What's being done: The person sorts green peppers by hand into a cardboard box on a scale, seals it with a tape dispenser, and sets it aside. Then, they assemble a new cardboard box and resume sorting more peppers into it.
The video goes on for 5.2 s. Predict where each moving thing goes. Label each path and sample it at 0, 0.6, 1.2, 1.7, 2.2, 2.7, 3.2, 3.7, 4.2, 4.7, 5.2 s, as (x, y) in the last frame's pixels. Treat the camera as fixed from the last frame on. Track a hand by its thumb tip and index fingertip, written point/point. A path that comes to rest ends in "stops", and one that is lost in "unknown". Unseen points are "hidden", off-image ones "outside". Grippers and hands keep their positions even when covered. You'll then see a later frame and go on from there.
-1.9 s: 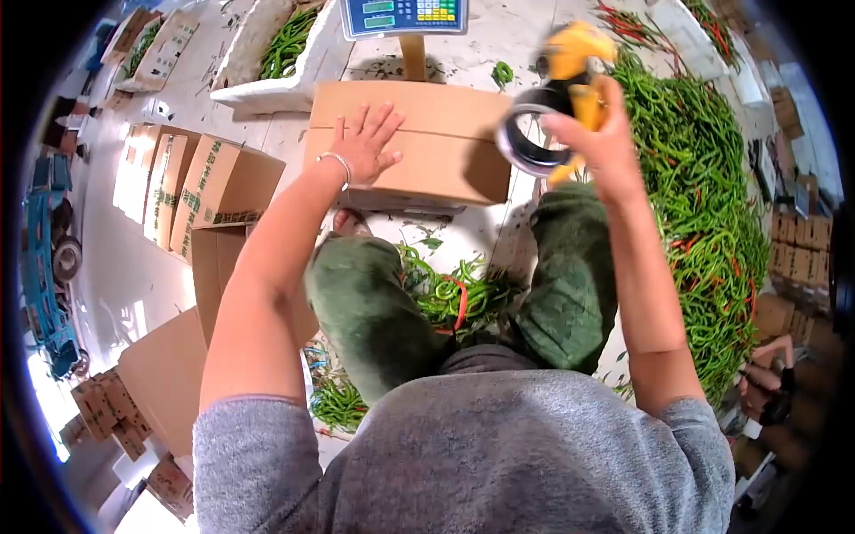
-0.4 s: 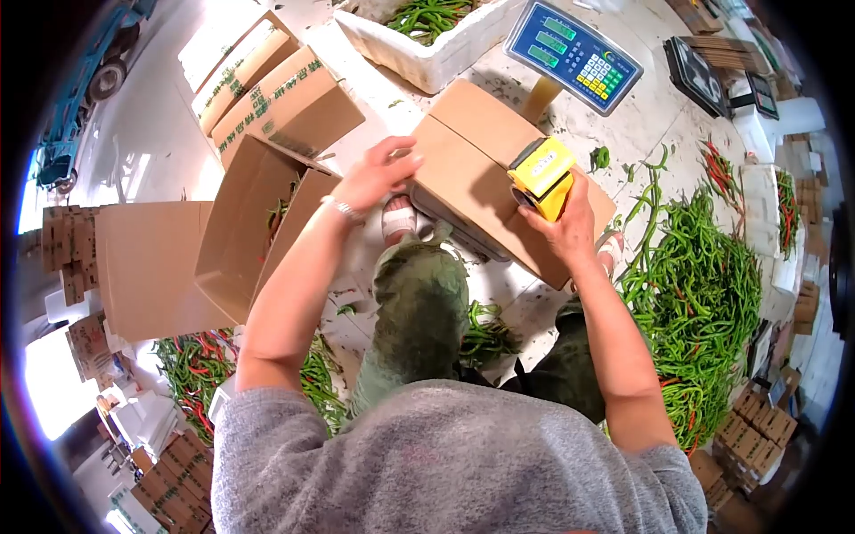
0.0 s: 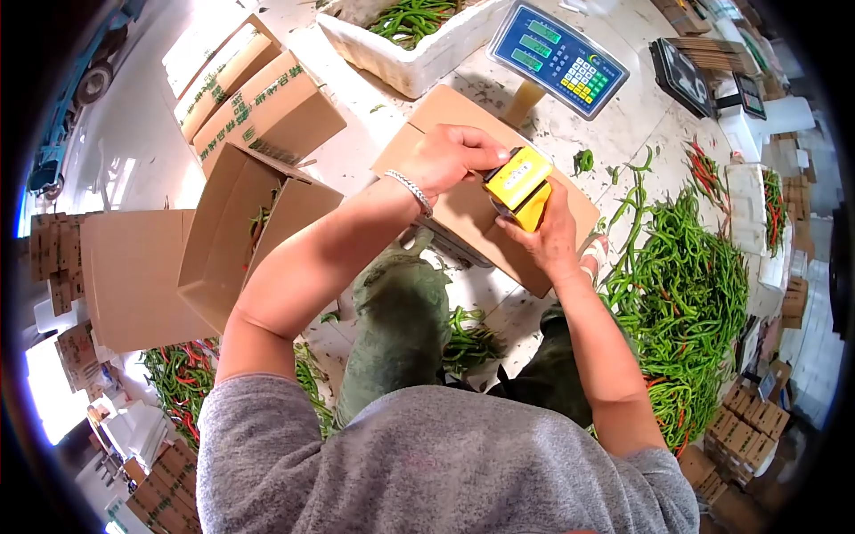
filled cardboard box with green-printed tape: (481, 187) (481, 187) (481, 187) (481, 187) (481, 187) (497, 204) (501, 195) (516, 199) (519, 197) (520, 194) (503, 209)
yellow tape dispenser: (520, 187) (463, 156) (469, 159) (472, 158) (484, 157) (604, 274) (602, 275) (603, 312) (570, 264) (484, 321) (604, 261)
left hand: (504, 154)/(508, 157) (440, 126)/(446, 130) (386, 136)/(376, 138) (406, 137)/(415, 144) (478, 114)/(478, 99) (486, 125)/(483, 100) (569, 181)/(560, 160) (567, 184)/(558, 162) (566, 181)/(559, 162) (562, 179)/(556, 149) (447, 168)/(434, 145)
right hand: (501, 221)/(538, 180) (467, 207)/(470, 139) (478, 201)/(472, 144) (478, 199)/(475, 144) (486, 197)/(486, 145) (602, 310)/(611, 263) (599, 309)/(605, 265) (597, 339)/(608, 304) (559, 273)/(553, 257) (484, 346)/(497, 321) (607, 256)/(608, 256)

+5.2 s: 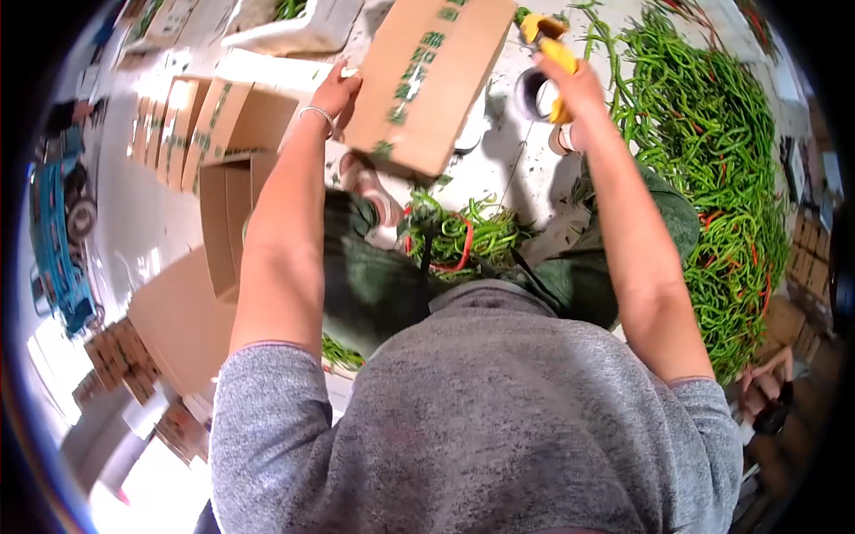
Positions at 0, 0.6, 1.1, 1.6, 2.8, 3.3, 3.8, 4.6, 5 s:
filled cardboard box with green-printed tape: (427, 77) (430, 109) (437, 82) (423, 71) stops
yellow tape dispenser: (545, 69) (598, 200) (623, 203) (593, 180) (577, 191) (569, 193) (573, 192) (568, 224) (540, 251)
open cardboard box with reject peppers: (234, 220) (234, 220) (234, 220) (234, 220) (234, 220) (264, 248) (266, 281) stops
left hand: (361, 74)/(348, 66) (336, 191)/(360, 183) (375, 149)/(395, 140) (386, 135)/(400, 132) (264, 179)/(238, 183) (292, 294)/(286, 295) (379, 295)/(363, 283) (375, 248)/(384, 214) (495, 238)/(511, 216)
right hand: (537, 59)/(553, 67) (618, 189)/(603, 186) (647, 191)/(630, 189) (609, 164)/(595, 172) (588, 174)/(577, 176) (584, 176)/(570, 177) (590, 175)/(571, 178) (551, 273)/(590, 203) (534, 284)/(570, 228)

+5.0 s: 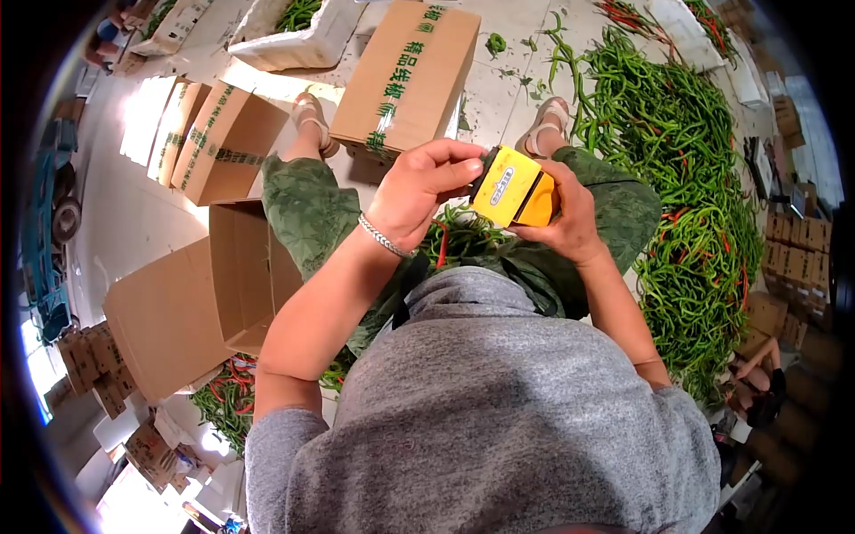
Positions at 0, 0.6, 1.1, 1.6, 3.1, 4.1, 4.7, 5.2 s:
filled cardboard box with green-printed tape: (407, 80) (407, 80) (407, 80) (415, 90) (407, 81) (374, 66) stops
yellow tape dispenser: (513, 190) (483, 177) (513, 96) (492, 112) (477, 132) (380, 57) (479, 167) (426, 128)
left hand: (473, 159)/(485, 151) (438, 138)/(447, 139) (316, 36)/(319, 35) (379, 101)/(381, 104) (378, 38)/(379, 62) (389, 115)/(349, 71) (375, 112)/(348, 61) (369, 107)/(345, 61)
right hand: (510, 225)/(536, 165) (489, 194)/(496, 138) (514, 104)/(525, 66) (490, 111)/(496, 87) (469, 133)/(486, 114) (369, 66)/(399, 41) (473, 183)/(477, 144) (414, 122)/(428, 114)

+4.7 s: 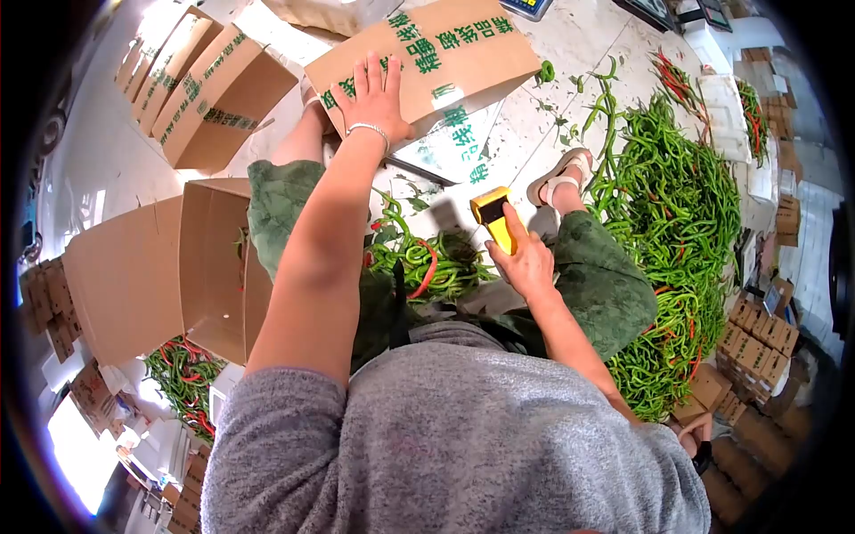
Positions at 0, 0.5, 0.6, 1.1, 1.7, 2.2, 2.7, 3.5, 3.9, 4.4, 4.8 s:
filled cardboard box with green-printed tape: (425, 69) (422, 67) (421, 68) (422, 68) (410, 69) (176, 28) (175, 63) stops
yellow tape dispenser: (497, 220) (448, 150) (455, 167) (500, 244) stops
left hand: (406, 130)/(395, 58) (402, 122)/(391, 57) (402, 122)/(391, 57) (367, 83)/(303, 65) (307, 96)/(317, 89) (90, 154)/(89, 144) (165, 279)/(165, 268) (105, 323)/(93, 332) (100, 312)/(93, 318) (97, 311)/(87, 316) (103, 318)/(99, 322)
right hand: (491, 249)/(509, 207) (441, 144)/(457, 137) (447, 161)/(465, 154) (527, 108)/(549, 101) (488, 19)/(498, 25) outside (419, 134)/(422, 128) (546, 76)/(552, 81) (592, 88)/(595, 93) (628, 159)/(630, 159) (643, 197)/(644, 187)

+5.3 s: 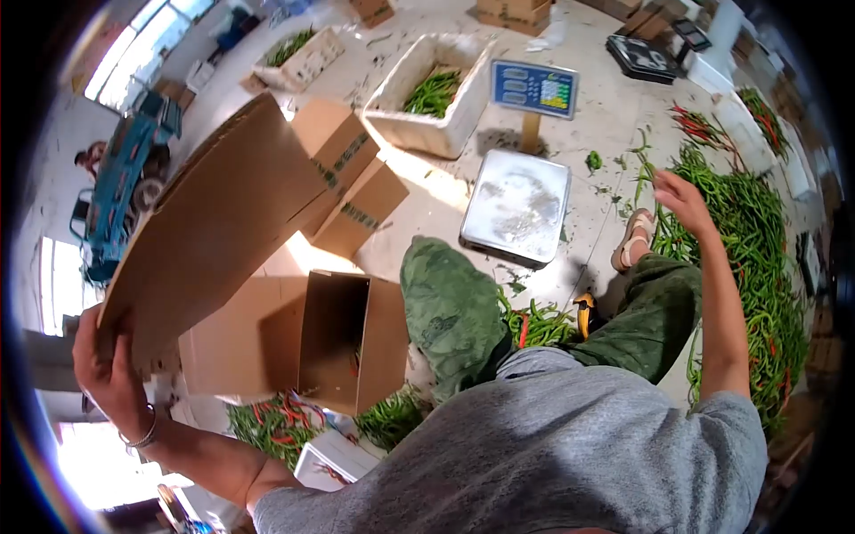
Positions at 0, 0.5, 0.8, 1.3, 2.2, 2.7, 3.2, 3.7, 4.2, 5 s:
new plain cardboard box: (207, 227) (474, 217) (526, 188) (535, 228) (569, 227) (563, 219) (548, 240) (569, 196) (579, 180) (601, 178)
left hand: (118, 330)/(101, 304) (353, 146)/(352, 124) (426, 85)/(392, 66) (544, 164)/(496, 127) (559, 133)/(547, 137) (546, 148)/(526, 147) (481, 137)/(478, 133) (492, 128)/(483, 113) (520, 147)/(509, 111) (549, 152)/(546, 158)
right hand: (659, 195)/(656, 172) (687, 335)/(677, 281) (660, 328)/(660, 302) (612, 308)/(611, 302) (611, 308)/(616, 285) (634, 285)/(623, 265) (647, 337)/(643, 324) (670, 252)/(670, 260) (659, 178)/(664, 184) (616, 186)/(634, 199)

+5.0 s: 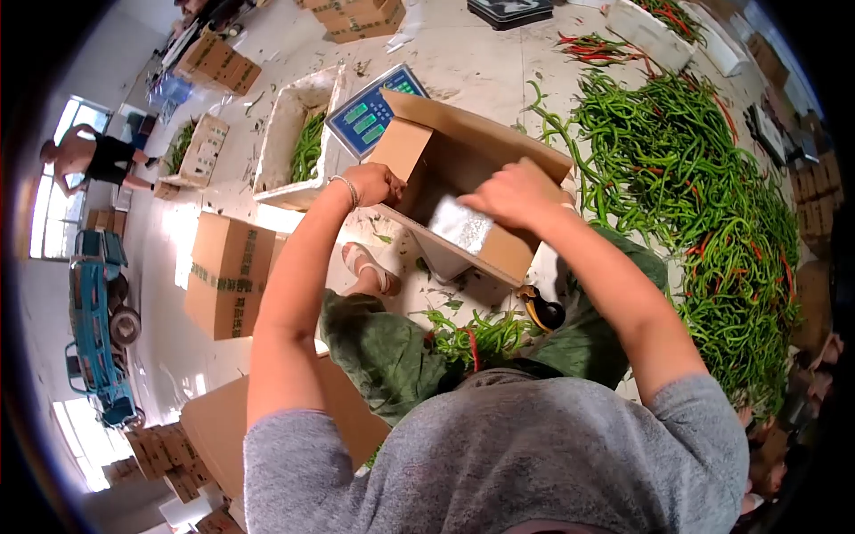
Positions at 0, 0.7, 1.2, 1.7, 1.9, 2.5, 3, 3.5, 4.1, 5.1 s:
yellow tape dispenser: (540, 308) (540, 308) hidden hidden hidden (725, 302) (411, 207) (371, 217) (328, 206) (360, 176)
new plain cardboard box: (468, 187) (470, 213) (464, 215) (461, 216) (465, 213) (464, 211) (442, 222) (380, 241) (380, 241) (420, 209)
left hand: (393, 195)/(396, 199) (393, 129)/(366, 119) (395, 178)/(393, 145) (403, 174)/(393, 144) (404, 174)/(392, 141) (405, 179)/(378, 153) (404, 190)/(369, 167) (362, 175)/(376, 174) (365, 161)/(369, 162) (370, 166)/(380, 182)
right hand: (469, 208)/(500, 209) (489, 226)/(494, 180) (613, 256)/(612, 246) (546, 320)/(549, 300) (546, 308)/(548, 288) (700, 298)/(722, 271) (447, 224)/(473, 151) (423, 228)/(441, 176) (392, 216)/(373, 171) (442, 218)/(424, 177)

